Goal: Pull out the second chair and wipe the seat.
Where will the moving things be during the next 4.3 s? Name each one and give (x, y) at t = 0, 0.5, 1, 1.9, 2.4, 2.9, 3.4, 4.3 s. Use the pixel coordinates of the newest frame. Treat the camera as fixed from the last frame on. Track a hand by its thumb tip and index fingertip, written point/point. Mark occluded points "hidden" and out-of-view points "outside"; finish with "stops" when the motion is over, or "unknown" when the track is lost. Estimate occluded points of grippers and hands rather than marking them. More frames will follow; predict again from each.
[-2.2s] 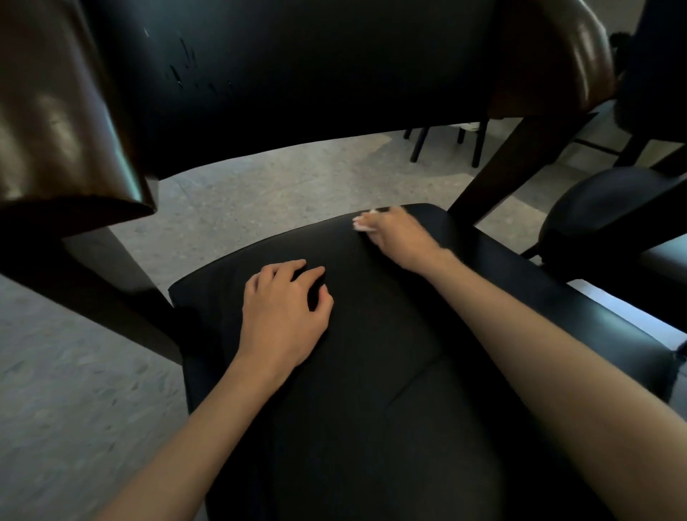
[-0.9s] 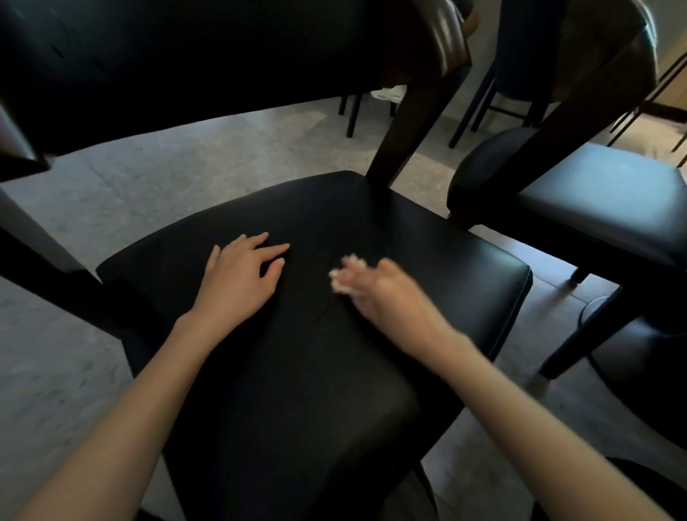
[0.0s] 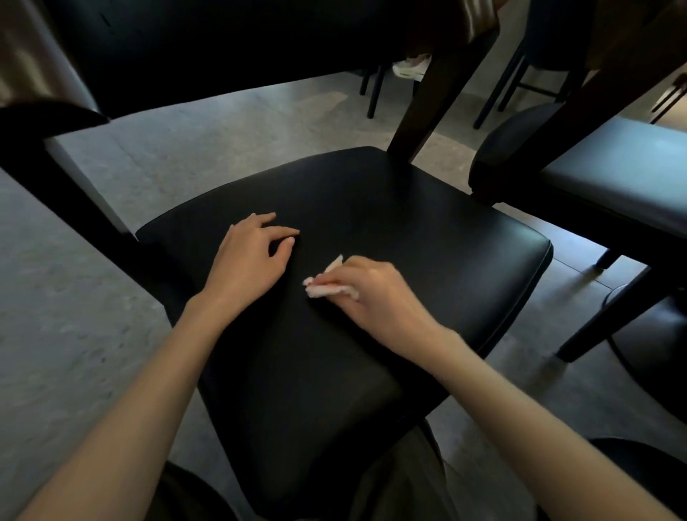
pink patterned cleaning cloth: (328, 281) (348, 263) (396, 304) (464, 283) (363, 382) (320, 411) (292, 450) (444, 360)
left hand: (292, 237)/(297, 221) (291, 245)/(297, 229) (307, 276)/(317, 251) (323, 283)/(332, 263) (314, 284)/(325, 265) stops
right hand: (325, 301)/(312, 289) (350, 276)/(347, 269) (397, 316)/(388, 313) (469, 296)/(462, 279) (380, 409)/(362, 377) (336, 442)/(312, 422) (321, 478)/(273, 461) (460, 360)/(425, 349)

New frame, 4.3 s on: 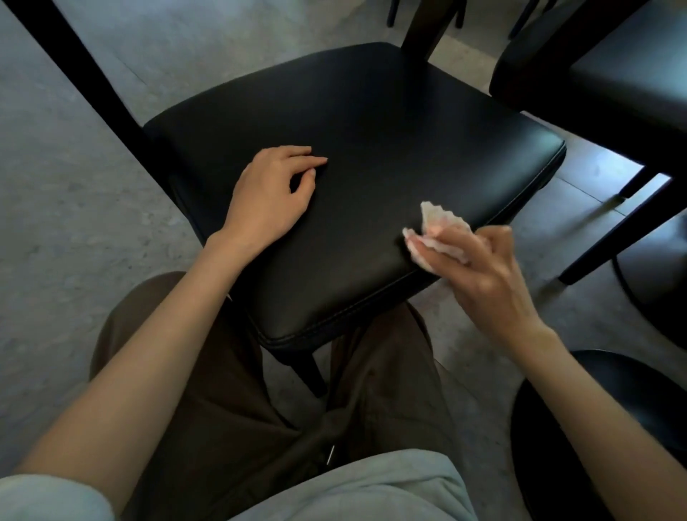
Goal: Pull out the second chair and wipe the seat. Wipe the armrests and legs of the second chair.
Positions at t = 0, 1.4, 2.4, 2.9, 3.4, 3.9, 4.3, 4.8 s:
pink patterned cleaning cloth: (436, 236) (537, 143) (422, 47) hidden hidden hidden hidden hidden
left hand: (313, 167)/(323, 152) (369, 151)/(378, 132) (345, 65)/(343, 39) unknown
right hand: (451, 238)/(418, 224) (546, 153)/(527, 133) (421, 51)/(421, 40) unknown

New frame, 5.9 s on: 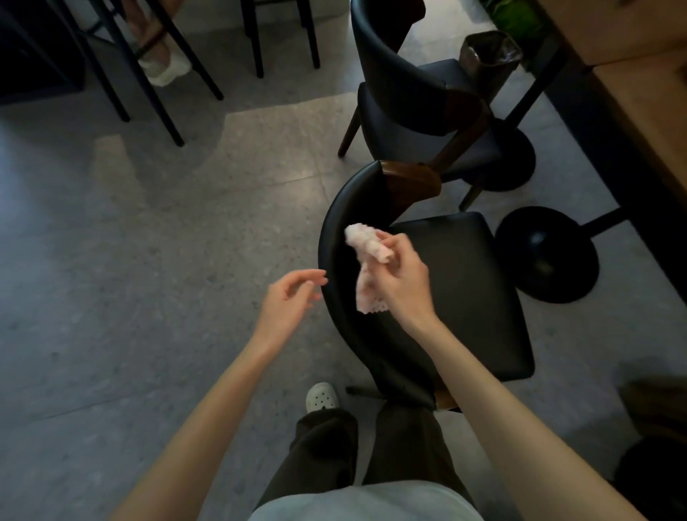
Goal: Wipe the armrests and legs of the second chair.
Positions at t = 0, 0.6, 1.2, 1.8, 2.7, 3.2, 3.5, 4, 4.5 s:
pink patterned cleaning cloth: (368, 263) (346, 314) (340, 232) (395, 239) (349, 250) (351, 209) (359, 295) (367, 227) (400, 223)
left hand: (308, 281)/(323, 272) (312, 282)/(317, 264) (311, 291)/(311, 259) (311, 264)/(317, 240) (312, 247)/(311, 222) (311, 246)/(312, 221) (324, 242)/(321, 222) (331, 243)/(324, 219) (344, 236)/(341, 207)
right hand: (372, 255)/(373, 247) (362, 342)/(354, 313) (334, 255)/(343, 220) (397, 245)/(392, 218) (367, 262)/(345, 246) (358, 245)/(349, 204) (389, 309)/(360, 285) (360, 220)/(359, 222) (398, 227)/(406, 206)

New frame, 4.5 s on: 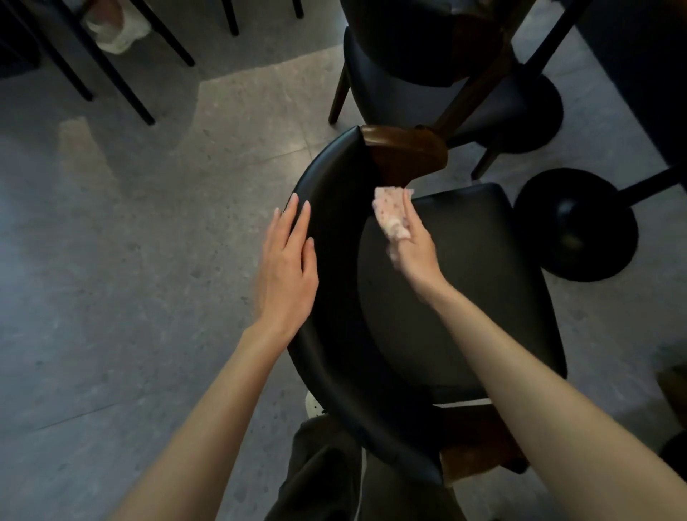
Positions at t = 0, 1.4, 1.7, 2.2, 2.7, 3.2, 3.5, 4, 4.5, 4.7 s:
pink patterned cleaning cloth: (392, 213) (322, 317) (332, 214) (327, 332) (324, 201) (319, 337) (312, 207) (348, 372) (363, 393) (397, 431)
left hand: (309, 239)/(302, 199) (278, 273)/(273, 238) (275, 307)/(274, 264) (270, 317)/(271, 268) (269, 311)/(275, 267) (266, 317)/(272, 268) (265, 317)/(275, 269) (272, 336)/(275, 283) (275, 374)/(280, 312) (276, 377)/(279, 314)
right hand: (388, 218)/(398, 187) (339, 341)/(317, 304) (337, 232)/(326, 190) (361, 330)/(325, 318) (303, 211)/(325, 182) (345, 360)/(317, 321) (310, 245)/(312, 193) (372, 383)/(340, 351) (384, 418)/(351, 381) (418, 441)/(381, 410)

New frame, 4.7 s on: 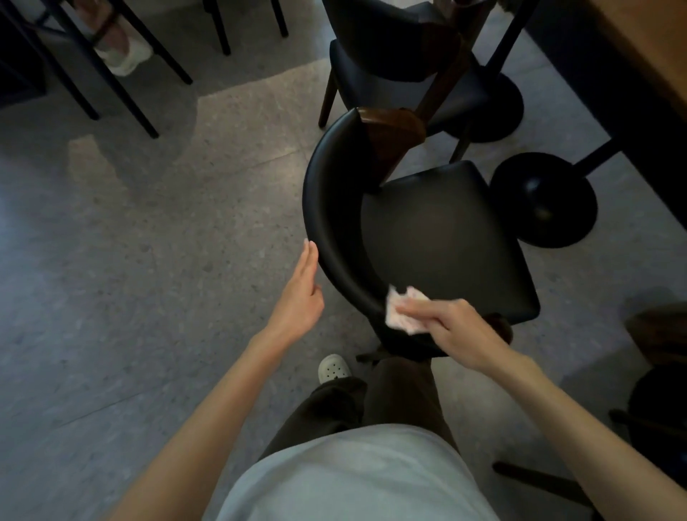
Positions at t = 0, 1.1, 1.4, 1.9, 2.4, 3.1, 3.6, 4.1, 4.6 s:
pink patterned cleaning cloth: (406, 309) (410, 325) (376, 294) (356, 262) (332, 207) (329, 215) (368, 253) (347, 232) (399, 141)
left hand: (313, 286)/(312, 241) (314, 280)/(318, 240) (311, 263)/(311, 227) (309, 250)/(306, 215) (305, 244)/(305, 210) (308, 213)/(304, 193) (313, 218)/(306, 196) (308, 208)/(303, 184) (339, 156)/(329, 126)
right hand: (421, 315)/(393, 296) (422, 349)/(390, 321) (380, 310)/(368, 275) (364, 280)/(352, 247) (333, 214)/(334, 189) (329, 234)/(325, 202) (366, 253)/(365, 247) (350, 247)/(343, 214) (403, 149)/(392, 123)

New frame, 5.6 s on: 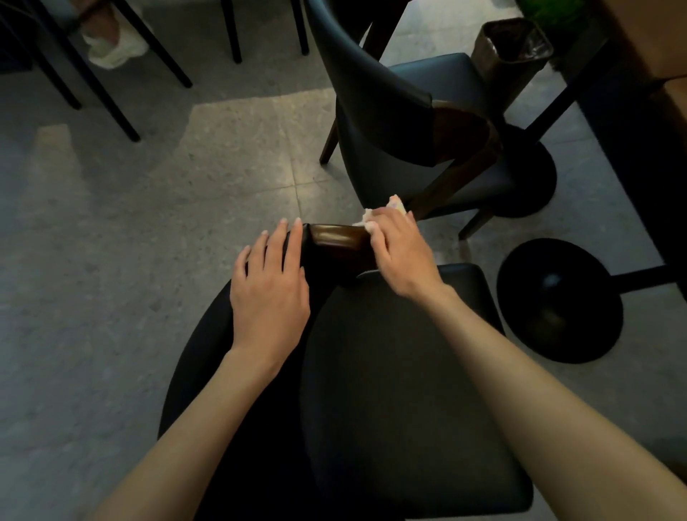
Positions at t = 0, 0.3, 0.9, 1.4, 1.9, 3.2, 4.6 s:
pink patterned cleaning cloth: (384, 212) (399, 222) (359, 234) (378, 255) (323, 311) outside outside
left hand: (298, 272)/(290, 225) (298, 270)/(290, 225) (294, 276)/(292, 230) (273, 305)/(284, 252) (241, 380)/(254, 315) outside outside
right hand: (376, 226)/(364, 227) (406, 205)/(394, 211) (327, 247)/(346, 214) (355, 231)/(397, 248) (329, 330)/(326, 282) outside outside

